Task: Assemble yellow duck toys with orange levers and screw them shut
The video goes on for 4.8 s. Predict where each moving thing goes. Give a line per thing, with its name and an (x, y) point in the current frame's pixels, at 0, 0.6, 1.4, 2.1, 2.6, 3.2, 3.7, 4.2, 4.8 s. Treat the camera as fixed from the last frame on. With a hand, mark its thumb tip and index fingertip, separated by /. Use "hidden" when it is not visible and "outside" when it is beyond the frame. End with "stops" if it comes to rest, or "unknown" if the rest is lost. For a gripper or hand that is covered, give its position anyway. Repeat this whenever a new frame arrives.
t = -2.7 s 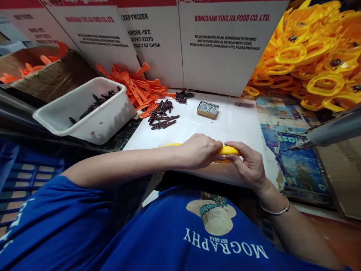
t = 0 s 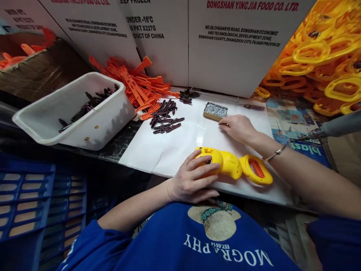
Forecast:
pinch of small silver screws: hidden hidden (219, 111) (222, 135) stops
left hand: (217, 195)/(218, 180) (215, 172)/(211, 150) (215, 174)/(212, 152) (220, 178)/(219, 153) stops
right hand: (223, 124)/(219, 126) (222, 112)/(218, 110) (218, 112)/(215, 113) (230, 130)/(225, 126) (231, 128)/(227, 129) (235, 131)/(231, 133) (231, 129)/(227, 130) (236, 138)/(234, 140) (236, 135)/(234, 138)

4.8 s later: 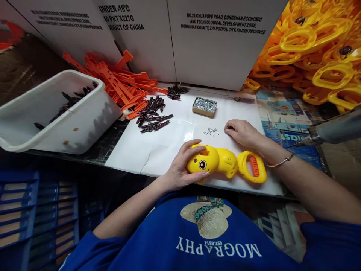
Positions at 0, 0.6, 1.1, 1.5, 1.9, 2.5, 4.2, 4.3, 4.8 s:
left hand: (207, 176)/(206, 150) (205, 173)/(205, 148) (206, 173)/(207, 149) (199, 140)/(205, 135) (221, 130)/(221, 128) (220, 131)/(219, 130) (156, 201)/(147, 206) (166, 198)/(164, 203) (213, 178)/(201, 145)
right hand: (226, 130)/(225, 133) (227, 133)/(226, 137) (231, 132)/(227, 134) (226, 132)/(225, 135) (226, 132)/(225, 135) (233, 131)/(231, 134) (210, 126)/(210, 129) (208, 133)/(208, 136) (207, 147)/(210, 151)

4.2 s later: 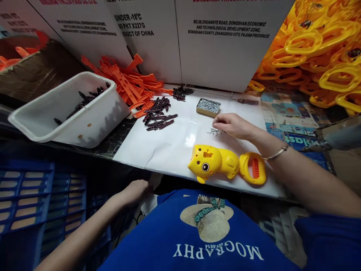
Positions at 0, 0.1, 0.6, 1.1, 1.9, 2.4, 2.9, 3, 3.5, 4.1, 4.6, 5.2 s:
left hand: (158, 196)/(150, 200) (168, 193)/(166, 198) (213, 175)/(203, 143) (214, 177)/(202, 144) (213, 175)/(203, 150) (212, 176)/(202, 145) (212, 176)/(201, 145) (212, 176)/(201, 145) (211, 175)/(202, 145) (212, 187)/(202, 150) stops
right hand: (213, 125)/(213, 129) (211, 131)/(211, 134) (209, 145)/(211, 149) (213, 142)/(215, 140) (191, 158)/(199, 158) (224, 120)/(223, 121) (221, 133)/(218, 136) (221, 133)/(220, 136) (222, 132)/(221, 136) (231, 145)/(230, 147) (232, 153)/(231, 156) (235, 148)/(235, 149)

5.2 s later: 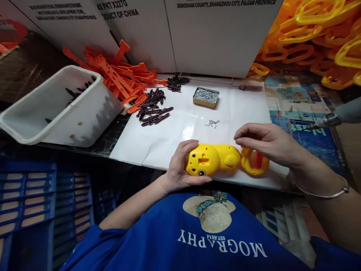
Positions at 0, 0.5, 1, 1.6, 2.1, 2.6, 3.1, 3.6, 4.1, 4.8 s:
yellow duck toy with orange lever: (225, 158) (222, 151) (221, 150) (220, 150) (220, 151) (214, 156) (213, 152) (218, 148) stops
left hand: (210, 183)/(198, 145) (208, 169)/(194, 140) (208, 168)/(194, 140) (207, 168)/(194, 140) (209, 170)/(196, 139) (210, 182)/(197, 143) (211, 173)/(198, 137) (213, 169)/(196, 132) (215, 173)/(198, 132) (215, 171)/(198, 132)
right hand: (234, 141)/(234, 142) (238, 161)/(233, 164) (234, 159)/(236, 163) (219, 120)/(217, 122) (224, 116)/(221, 119) (214, 143)/(216, 148) (213, 145)/(216, 151) (219, 156)/(221, 160) (215, 158)/(222, 163) (216, 156)/(218, 160)

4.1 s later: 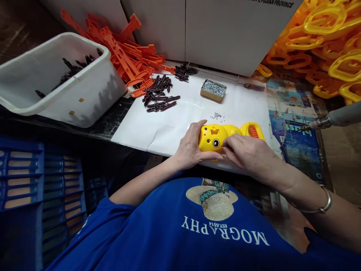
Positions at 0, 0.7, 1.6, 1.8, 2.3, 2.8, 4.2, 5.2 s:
left hand: (222, 160)/(208, 121) (222, 158)/(207, 122) (222, 158)/(207, 122) (222, 158)/(208, 122) (222, 160)/(209, 123) (217, 164)/(213, 126) (212, 163)/(210, 128) (211, 163)/(206, 127)
right hand: (224, 146)/(228, 152) (225, 144)/(225, 148) (231, 138)/(229, 141) (232, 144)/(232, 145) (235, 150)/(232, 149) (225, 144)/(225, 147) (226, 139)/(226, 140) (219, 145)/(216, 144)

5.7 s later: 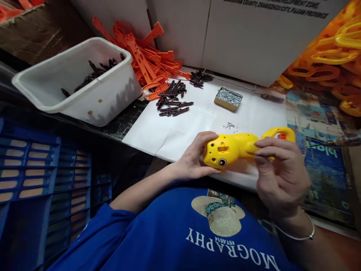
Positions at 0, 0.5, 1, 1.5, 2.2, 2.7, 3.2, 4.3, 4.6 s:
yellow duck toy with orange lever: (243, 148) (232, 154) (227, 149) (227, 146) (230, 154) (228, 151) stops
left hand: (221, 178)/(220, 138) (210, 179)/(210, 145) (203, 175)/(198, 140) (207, 171)/(202, 137) (206, 177)/(206, 142) (207, 170)/(203, 137) (209, 166)/(203, 135) (206, 170)/(205, 136) (207, 170)/(205, 136)
right hand: (256, 155)/(256, 153) (252, 146)/(248, 148) (245, 158)/(242, 158) (241, 153)/(239, 153) (237, 129)/(234, 132) (243, 123)/(241, 124) (253, 137)/(245, 139) (243, 129)/(239, 132) (237, 129)/(235, 133)

